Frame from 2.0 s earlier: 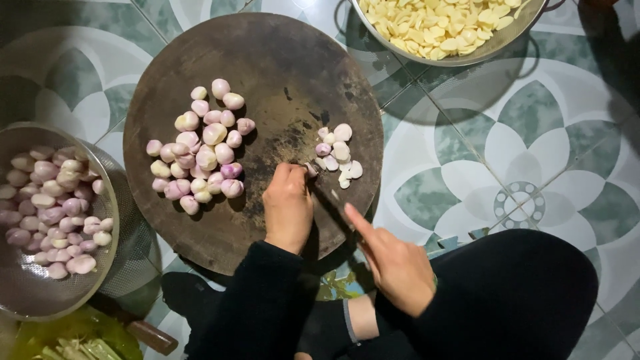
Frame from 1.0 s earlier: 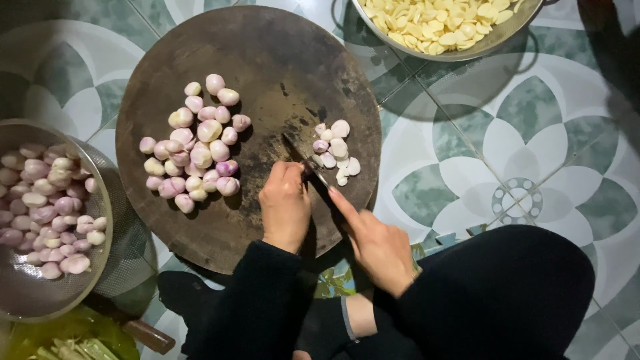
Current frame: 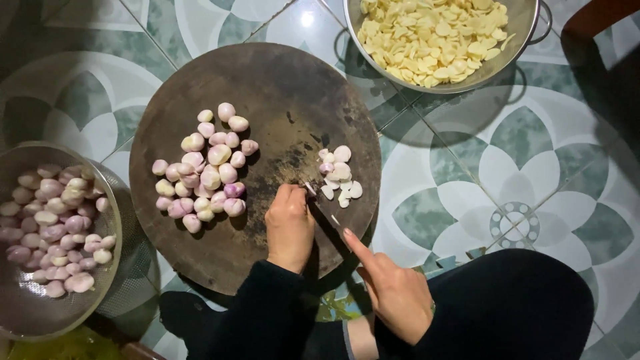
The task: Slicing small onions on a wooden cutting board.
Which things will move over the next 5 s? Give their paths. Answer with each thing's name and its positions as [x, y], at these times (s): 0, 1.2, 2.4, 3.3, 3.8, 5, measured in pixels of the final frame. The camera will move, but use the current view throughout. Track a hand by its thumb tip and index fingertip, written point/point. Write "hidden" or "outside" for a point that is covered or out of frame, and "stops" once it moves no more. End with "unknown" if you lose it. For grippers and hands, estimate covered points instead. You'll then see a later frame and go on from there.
kitchen knife: [335, 222] [334, 222] [329, 213] [324, 208] [321, 220] [338, 212]
small peeled pink onion: [249, 147] [249, 147] [249, 147] [249, 147] [243, 135] [308, 190]
left hand: [303, 204]/[304, 194] [303, 204]/[304, 194] [308, 211]/[312, 201] [310, 212]/[312, 203] [250, 151]/[250, 128] [303, 200]/[303, 187]
right hand: [360, 274]/[349, 233] [360, 271]/[347, 230] [352, 262]/[343, 222] [342, 259]/[337, 217] [351, 265]/[339, 225] [359, 259]/[353, 216]

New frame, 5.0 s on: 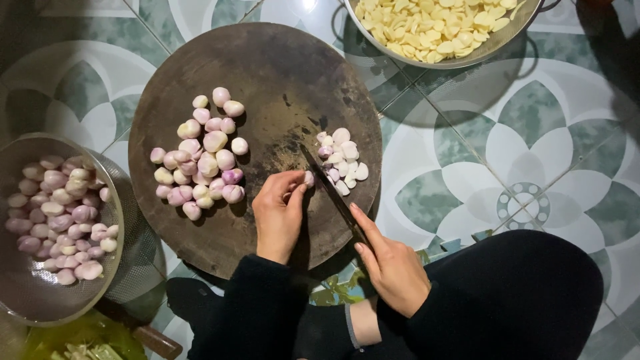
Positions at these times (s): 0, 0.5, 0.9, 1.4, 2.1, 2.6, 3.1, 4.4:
kitchen knife: [339, 200] [334, 200] [337, 201] [327, 195] [325, 194] [336, 208] [339, 209] [344, 205]
left hand: [303, 188]/[302, 176] [295, 178]/[294, 165] [304, 183]/[306, 170] [301, 189]/[304, 174] stops
right hand: [361, 248]/[355, 204] [358, 251]/[351, 207] [363, 249]/[353, 207] [348, 241]/[339, 203] [348, 237]/[339, 200] [361, 254]/[352, 216] [366, 256]/[353, 217] [366, 250]/[359, 210]

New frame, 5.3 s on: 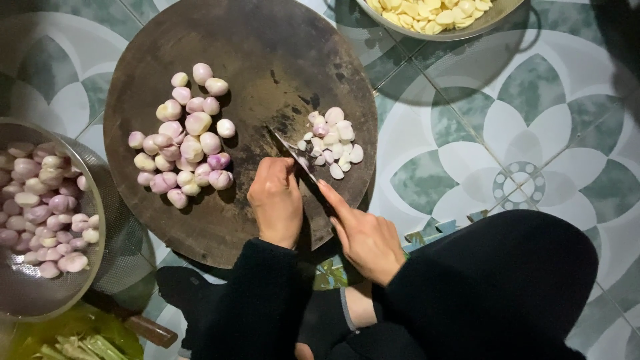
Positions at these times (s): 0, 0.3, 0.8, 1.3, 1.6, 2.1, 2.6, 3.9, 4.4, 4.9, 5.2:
kitchen knife: [310, 175] [326, 192] [326, 193] [325, 190] [324, 189] [319, 185] [325, 177] [329, 182] [334, 185] [322, 178] [330, 193]
small peeled pale onion: [226, 128] [226, 128] [226, 128] [226, 128] [226, 128] [226, 128] [226, 128] [291, 159] [300, 160] [296, 162] [293, 159]
left hand: [287, 166]/[293, 165] [287, 172]/[289, 164] [289, 166]/[288, 161] [288, 164]/[285, 159] [289, 163]/[287, 159] [290, 161]/[292, 163] [301, 166]/[299, 160] [281, 162]/[282, 154] [296, 168]/[297, 160] [293, 169]/[295, 163] [293, 177]/[294, 166]
right hand: [335, 221]/[322, 181] [355, 239]/[343, 199] [353, 238]/[342, 198] [353, 237]/[341, 197] [348, 235]/[338, 194] [339, 225]/[329, 183] [346, 226]/[337, 182] [354, 229]/[345, 187] [360, 234]/[349, 192] [347, 224]/[335, 184] [359, 244]/[347, 204]

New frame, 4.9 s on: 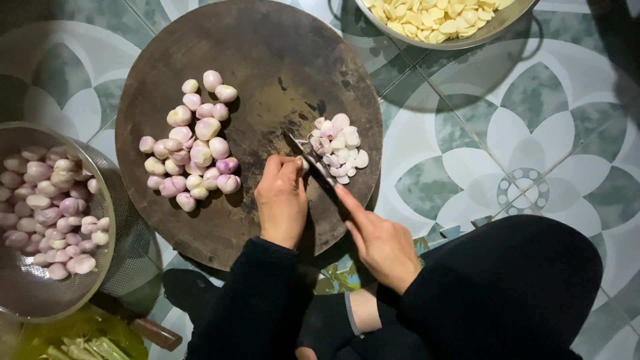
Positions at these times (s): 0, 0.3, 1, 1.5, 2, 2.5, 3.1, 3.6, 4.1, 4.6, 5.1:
kitchen knife: [327, 180] [335, 194] [326, 184] [332, 190] [330, 190] [336, 195] [329, 193] [328, 187] [329, 199] [326, 194] [325, 204]
small peeled pale onion: [302, 163] [300, 161] [300, 166] [299, 164] [299, 166] [300, 168] [296, 168] [299, 167] [294, 174] [289, 181] [289, 183]
left hand: [299, 171]/[301, 165] [298, 178]/[299, 167] [297, 169]/[301, 167] [298, 175]/[299, 166] [296, 176]/[298, 167] [298, 174]/[298, 175] [298, 170]/[294, 172] [292, 167]/[293, 162] [319, 154]/[318, 143] [289, 185]/[285, 189] [288, 188]/[284, 185]
right hand: [351, 225]/[339, 186] [363, 245]/[351, 205] [351, 231]/[338, 194] [361, 238]/[347, 198] [359, 237]/[345, 199] [366, 240]/[349, 201] [361, 237]/[345, 197] [359, 232]/[344, 190] [352, 240]/[338, 199] [356, 239]/[344, 199] [349, 240]/[338, 202]

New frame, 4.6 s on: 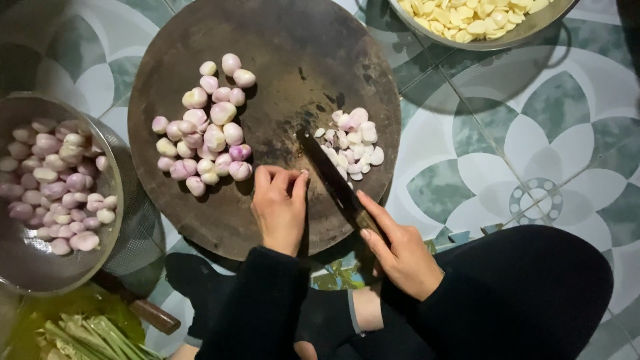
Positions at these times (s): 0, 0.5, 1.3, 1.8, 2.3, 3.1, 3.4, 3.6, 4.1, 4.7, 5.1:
kitchen knife: [340, 189] [338, 198] [323, 191] [329, 194] [339, 185] [332, 191] [329, 192] [328, 192] [329, 192] [324, 195] [333, 193]
small peeled pink onion: [240, 170] [240, 170] [240, 170] [262, 172] [282, 175] [278, 173] [261, 173] [261, 173] [261, 173] [261, 173] [288, 175]
left hand: [304, 177]/[298, 181] [301, 180]/[298, 176] [302, 174]/[300, 177] [262, 176]/[260, 167] [283, 185]/[273, 172] [281, 178]/[273, 166] [242, 159]/[236, 151] [242, 154]/[235, 152] [233, 151]/[230, 153] [221, 221]/[216, 207] [288, 177]/[286, 174]
right hand: [368, 236]/[358, 195] [360, 236]/[351, 198] [343, 227]/[335, 189] [355, 239]/[353, 198] [365, 223]/[362, 194] [358, 229]/[355, 203] [353, 229]/[350, 203] [354, 233]/[350, 204] [354, 230]/[349, 203] [350, 235]/[347, 206] [362, 238]/[356, 203]

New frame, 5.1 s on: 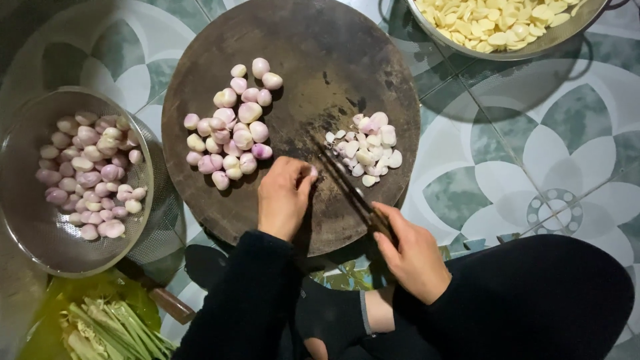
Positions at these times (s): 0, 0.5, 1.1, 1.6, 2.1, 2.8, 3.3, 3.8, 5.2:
kitchen knife: [354, 193] [356, 196] [348, 204] [355, 215] [353, 212] [341, 200] [345, 206] [344, 207] [339, 214]
small peeled pink onion: [311, 173] [323, 178] [322, 179] [322, 179] [320, 180] hidden hidden hidden hidden
left hand: [311, 176]/[309, 172] [323, 182]/[318, 179] [320, 184]/[319, 180] [315, 187]/[317, 181] [317, 188]/[317, 181] [314, 187]/[317, 184] [315, 188]/[318, 183] [312, 192]/[314, 184] [224, 206]/[219, 226]
right hand: [381, 239]/[376, 205] [379, 241]/[375, 197] [374, 259]/[364, 217] [382, 268]/[372, 225] [380, 262]/[368, 222] [363, 245]/[353, 210] [370, 252]/[357, 214] [365, 251]/[360, 214] [369, 260]/[357, 220]

